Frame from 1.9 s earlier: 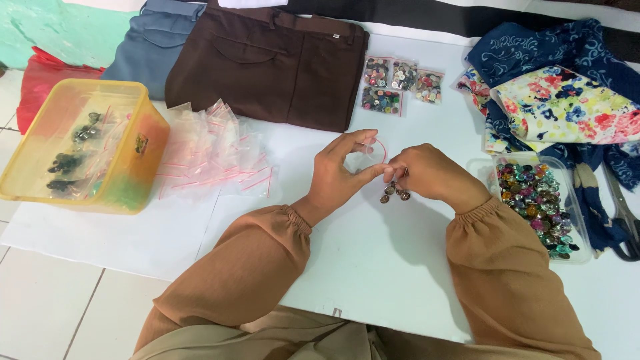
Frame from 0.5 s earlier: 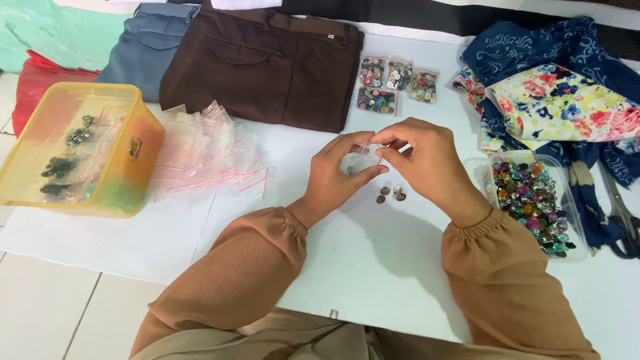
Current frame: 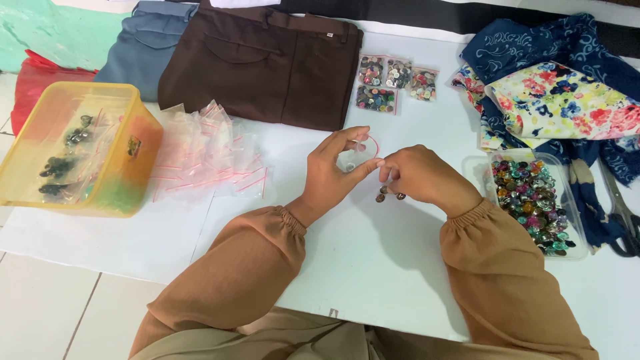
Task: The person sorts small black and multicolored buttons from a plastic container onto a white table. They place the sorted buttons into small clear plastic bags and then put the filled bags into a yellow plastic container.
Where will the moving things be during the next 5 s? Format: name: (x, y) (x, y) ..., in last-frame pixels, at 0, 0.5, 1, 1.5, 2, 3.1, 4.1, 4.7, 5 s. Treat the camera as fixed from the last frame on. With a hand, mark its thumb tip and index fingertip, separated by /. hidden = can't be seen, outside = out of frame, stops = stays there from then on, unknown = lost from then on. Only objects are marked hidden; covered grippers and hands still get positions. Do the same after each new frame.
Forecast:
small clear zip bag: (359, 155) (360, 155) (359, 155) (365, 162) (360, 155) (366, 151) (366, 158) (145, 192) (52, 159)
dark round button: (401, 196) (401, 196) (398, 204) (383, 148) hidden hidden hidden hidden hidden
left hand: (379, 161)/(366, 129) (380, 163)/(367, 130) (378, 163)/(367, 132) (385, 170)/(377, 141) (369, 149)/(363, 124) (383, 164)/(371, 127) (358, 174)/(358, 164) (166, 211)/(156, 195) (69, 172)/(50, 159)
right hand: (392, 187)/(385, 182) (388, 195)/(383, 193) (398, 194)/(390, 187) (385, 151)/(381, 141) (402, 199)/(387, 184) (399, 138)/(377, 132) (378, 136)/(380, 132) (157, 190)/(154, 166) (44, 170)/(28, 132)

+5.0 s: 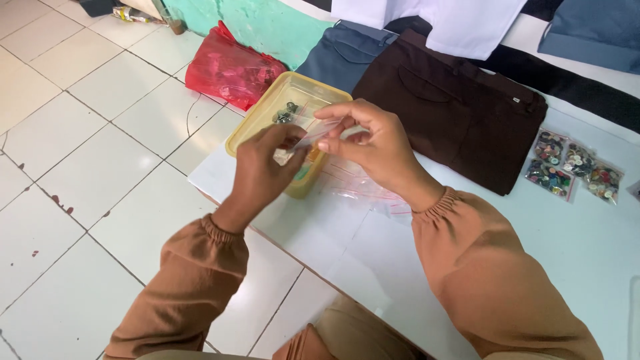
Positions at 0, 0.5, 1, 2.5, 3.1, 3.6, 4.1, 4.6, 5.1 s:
small clear zip bag: (313, 137) (293, 112) (298, 114) hidden hidden hidden hidden hidden hidden
left hand: (306, 148)/(304, 135) (284, 93)/(282, 101) (290, 113)/(290, 110) outside outside outside outside outside outside
right hand: (317, 147)/(319, 114) (313, 114)/(311, 114) (323, 116)/(320, 122) outside outside outside outside outside outside

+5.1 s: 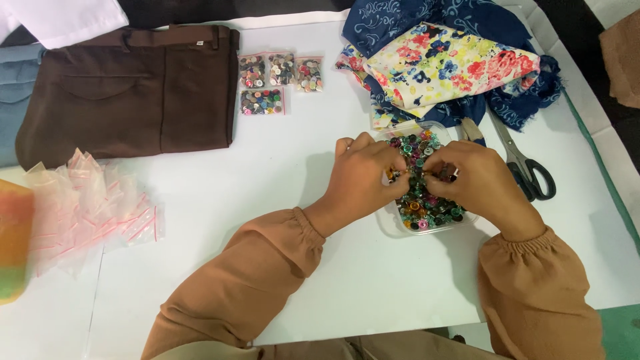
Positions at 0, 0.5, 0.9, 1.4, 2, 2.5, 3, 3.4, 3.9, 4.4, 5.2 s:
amber button: (393, 175) (311, 195) (291, 198) stops
left hand: (404, 174)/(399, 172) (310, 198)/(307, 193) (291, 200)/(288, 196) (312, 200)/(312, 193) (391, 164)/(393, 163) (392, 163)/(393, 163) (393, 159)/(398, 161) (393, 173)/(392, 166) (387, 162)/(386, 162) (283, 189)/(287, 183) (328, 184)/(337, 171)
right hand: (426, 180)/(426, 169) (419, 165)/(416, 155) (314, 208)/(307, 202) (395, 149)/(383, 145) (406, 162)/(405, 152) (406, 160)/(408, 151) (416, 149)/(414, 143) (412, 150)/(412, 144) (411, 145)/(408, 136) (318, 197)/(311, 197) (412, 148)/(408, 139)

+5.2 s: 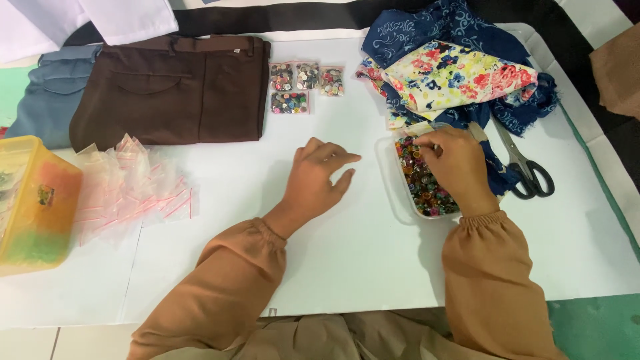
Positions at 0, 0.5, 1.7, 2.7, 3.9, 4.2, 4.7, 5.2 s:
amber button: hidden hidden (387, 148) (316, 178) (321, 177) stops
left hand: (348, 172)/(357, 161) (401, 151)/(401, 148) (386, 156)/(380, 151) (311, 182)/(310, 178) (400, 172)/(399, 170) (400, 168)/(403, 167) (406, 168)/(404, 163) (404, 161)/(397, 157)
right hand: (423, 146)/(420, 138) (418, 159)/(418, 153) (410, 142)/(410, 137) (333, 175)/(329, 174) (424, 205)/(422, 192) (425, 197)/(424, 192) (425, 196)/(423, 190) (417, 182)/(420, 178)

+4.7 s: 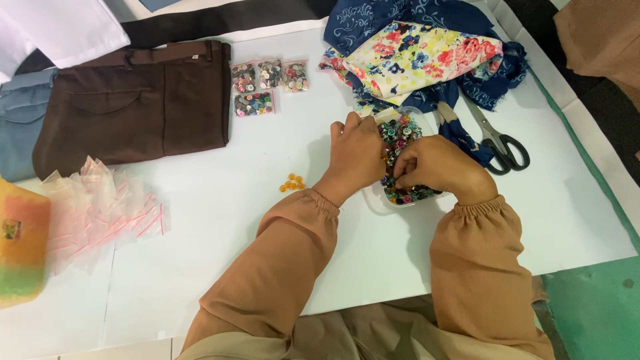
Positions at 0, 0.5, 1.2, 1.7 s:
amber button: hidden (372, 146) (283, 189) (285, 194)
left hand: (376, 157)/(374, 152) (370, 150)/(364, 147) (277, 197)/(279, 188) (285, 196)/(284, 189)
right hand: (397, 183)/(396, 177) (387, 170)/(390, 165) (307, 188)/(302, 184) (297, 198)/(294, 193)

